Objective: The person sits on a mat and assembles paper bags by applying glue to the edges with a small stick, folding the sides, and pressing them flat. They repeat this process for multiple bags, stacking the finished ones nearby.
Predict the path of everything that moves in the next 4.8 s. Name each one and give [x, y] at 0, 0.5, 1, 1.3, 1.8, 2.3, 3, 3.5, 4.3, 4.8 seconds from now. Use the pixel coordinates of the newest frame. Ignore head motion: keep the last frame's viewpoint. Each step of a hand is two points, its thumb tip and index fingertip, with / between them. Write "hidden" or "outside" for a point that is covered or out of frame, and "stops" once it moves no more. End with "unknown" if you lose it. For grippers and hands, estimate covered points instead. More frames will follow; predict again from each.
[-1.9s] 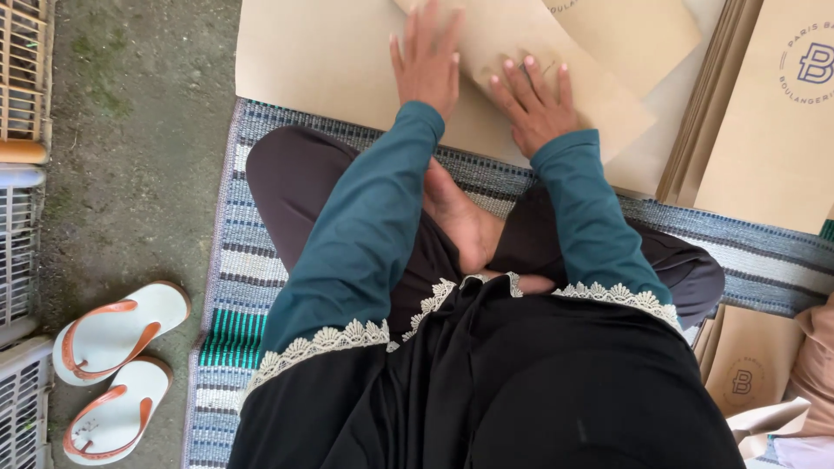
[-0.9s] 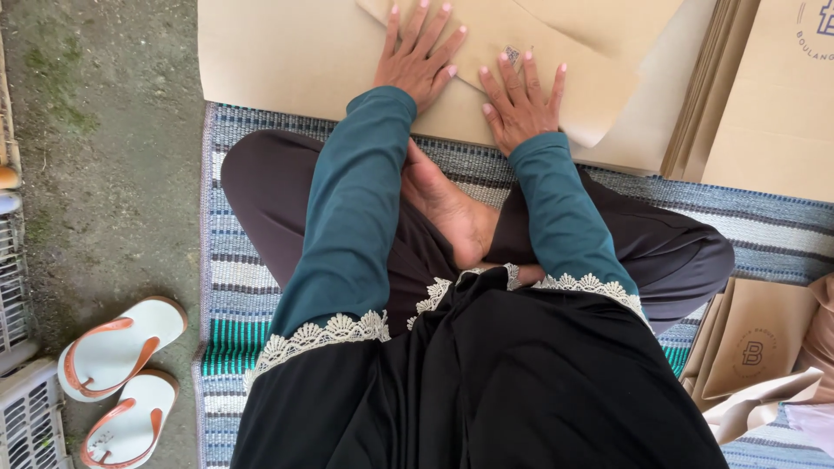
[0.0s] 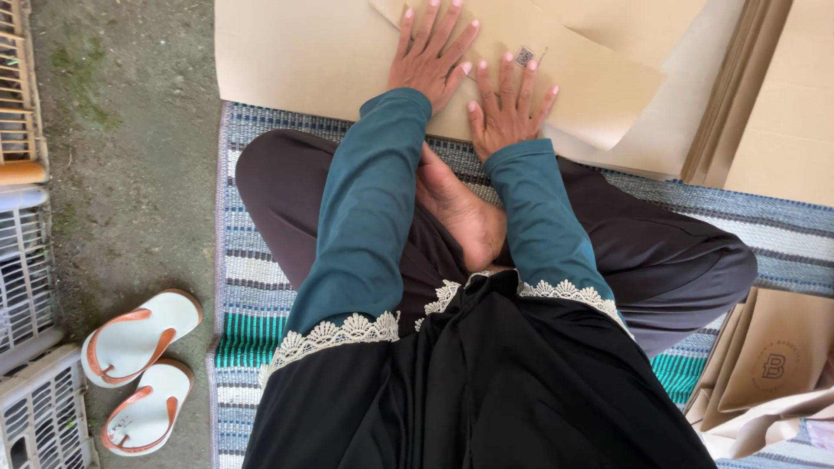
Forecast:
brown paper bag with logo and unglued side flap: [554, 46] [554, 39] [554, 35] [556, 42] [539, 50] [540, 51] [537, 55] [541, 42] [528, 12] [535, 24]
left hand: [467, 64]/[479, 22] [429, 27]/outside outside [482, 66]/[478, 13] [488, 76]/[478, 13] [512, 89]/[513, 34] [499, 79]/[500, 26] outside [463, 51]/outside [455, 13]/outside
right hand: [470, 102]/[483, 63] [473, 99]/[484, 61] [475, 99]/[487, 58] [475, 102]/[490, 61] [554, 115]/[576, 84] [553, 116]/[576, 85] [567, 127]/[592, 96] [605, 146]/[636, 124] [487, 159]/[489, 112] [446, 139]/[447, 100]

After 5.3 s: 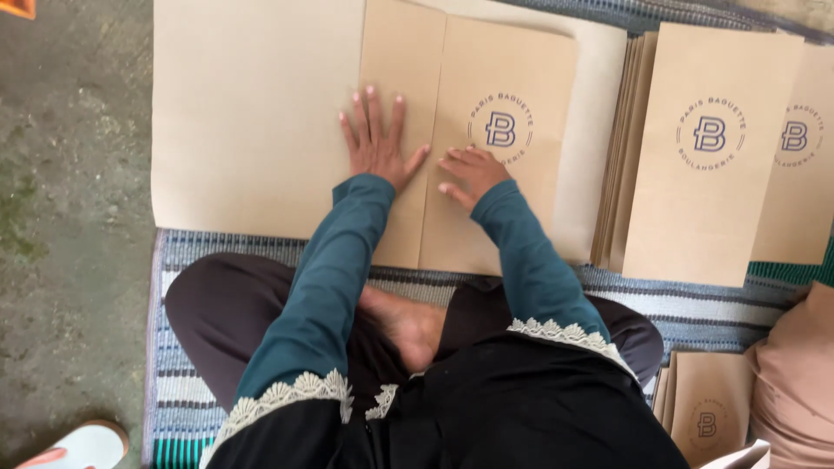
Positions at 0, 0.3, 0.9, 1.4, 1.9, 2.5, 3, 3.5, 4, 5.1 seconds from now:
brown paper bag with logo and unglued side flap: [463, 137] [462, 136] [457, 127] [460, 125] [458, 118] [453, 110] stops
small glue applicator stick: hidden outside outside outside [487, 11] [446, 72] [453, 25] [454, 42] [450, 54] [456, 35]
left hand: [429, 146]/[400, 97] [426, 148]/[399, 99] [445, 150]/[393, 100] [420, 146]/[401, 102] [405, 138]/[394, 101] [397, 134]/[391, 101] [394, 131]/[389, 104] [394, 131]/[390, 105] [395, 130]/[390, 105] [400, 135]/[394, 103]
right hand: [441, 187]/[439, 160] [516, 29]/[514, 32] outside outside [504, 17]/[503, 22] [469, 71]/[470, 75] [473, 30]/[472, 34] [474, 45]/[475, 47] [470, 62]/[470, 59] [477, 40]/[475, 40]

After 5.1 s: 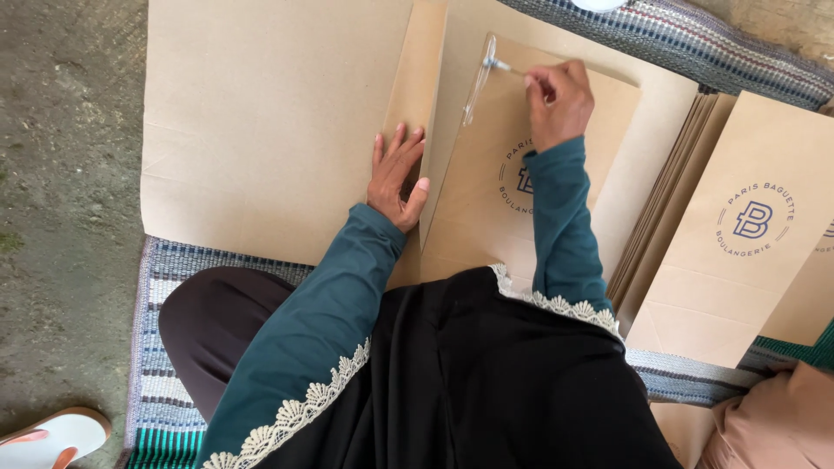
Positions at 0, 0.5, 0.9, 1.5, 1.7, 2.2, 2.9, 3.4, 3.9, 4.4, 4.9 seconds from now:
small glue applicator stick: [512, 70] [488, 151] [514, 67] [502, 115] [515, 56] [501, 94] [509, 84] outside [602, 5] [546, 104] [481, 156]
right hand: [533, 74]/[532, 75] [506, 156]/[503, 155] [531, 75]/[531, 73] [520, 120]/[519, 116] [533, 60]/[534, 60] [523, 101]/[522, 101] [522, 109]/[506, 110] outside [617, 4]/[611, 10] [562, 117]/[561, 118] [500, 162]/[498, 160]

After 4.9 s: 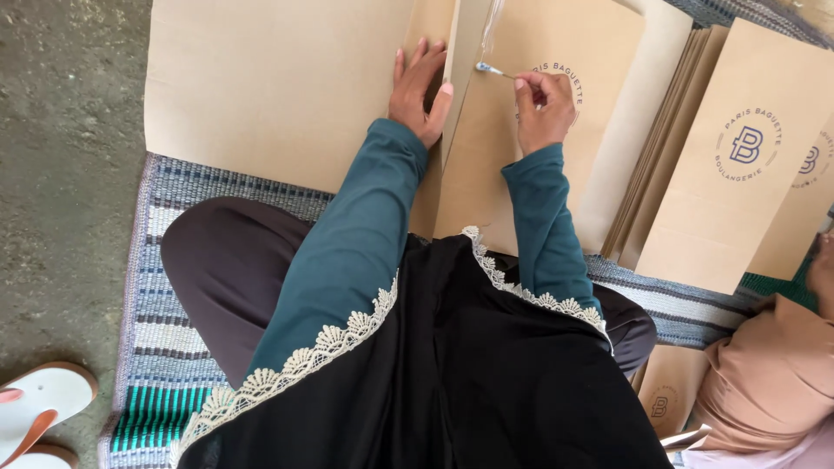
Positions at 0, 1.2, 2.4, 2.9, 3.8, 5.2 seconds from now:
brown paper bag with logo and unglued side flap: [508, 94] [510, 97] [509, 119] stops
small glue applicator stick: [502, 74] [492, 122] [500, 133] [480, 169] [484, 156] [479, 172]
right hand: [520, 80]/[519, 77] [512, 127]/[511, 125] [513, 146]/[514, 139] [491, 177]/[489, 172] [500, 161]/[499, 159] [499, 178]/[494, 176]

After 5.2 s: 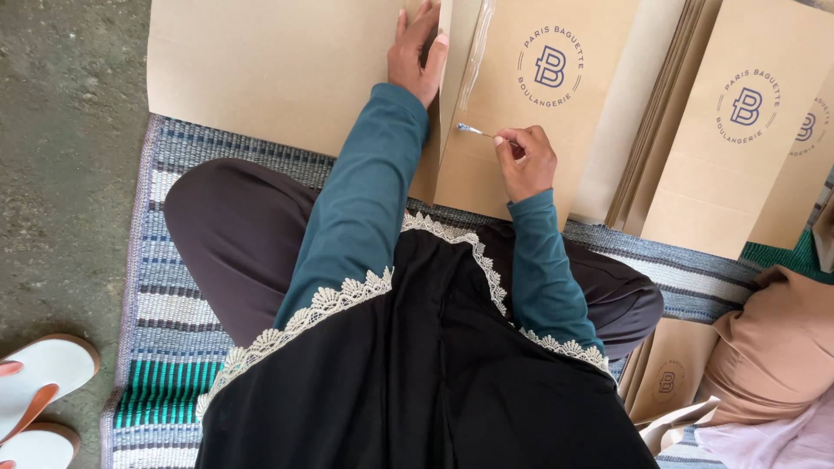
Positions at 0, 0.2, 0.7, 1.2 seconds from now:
small glue applicator stick: [481, 133] [478, 131] [486, 94] [476, 145]
right hand: [501, 139]/[496, 137] [497, 134]/[494, 134] [503, 95]/[502, 105] [489, 149]/[489, 146]

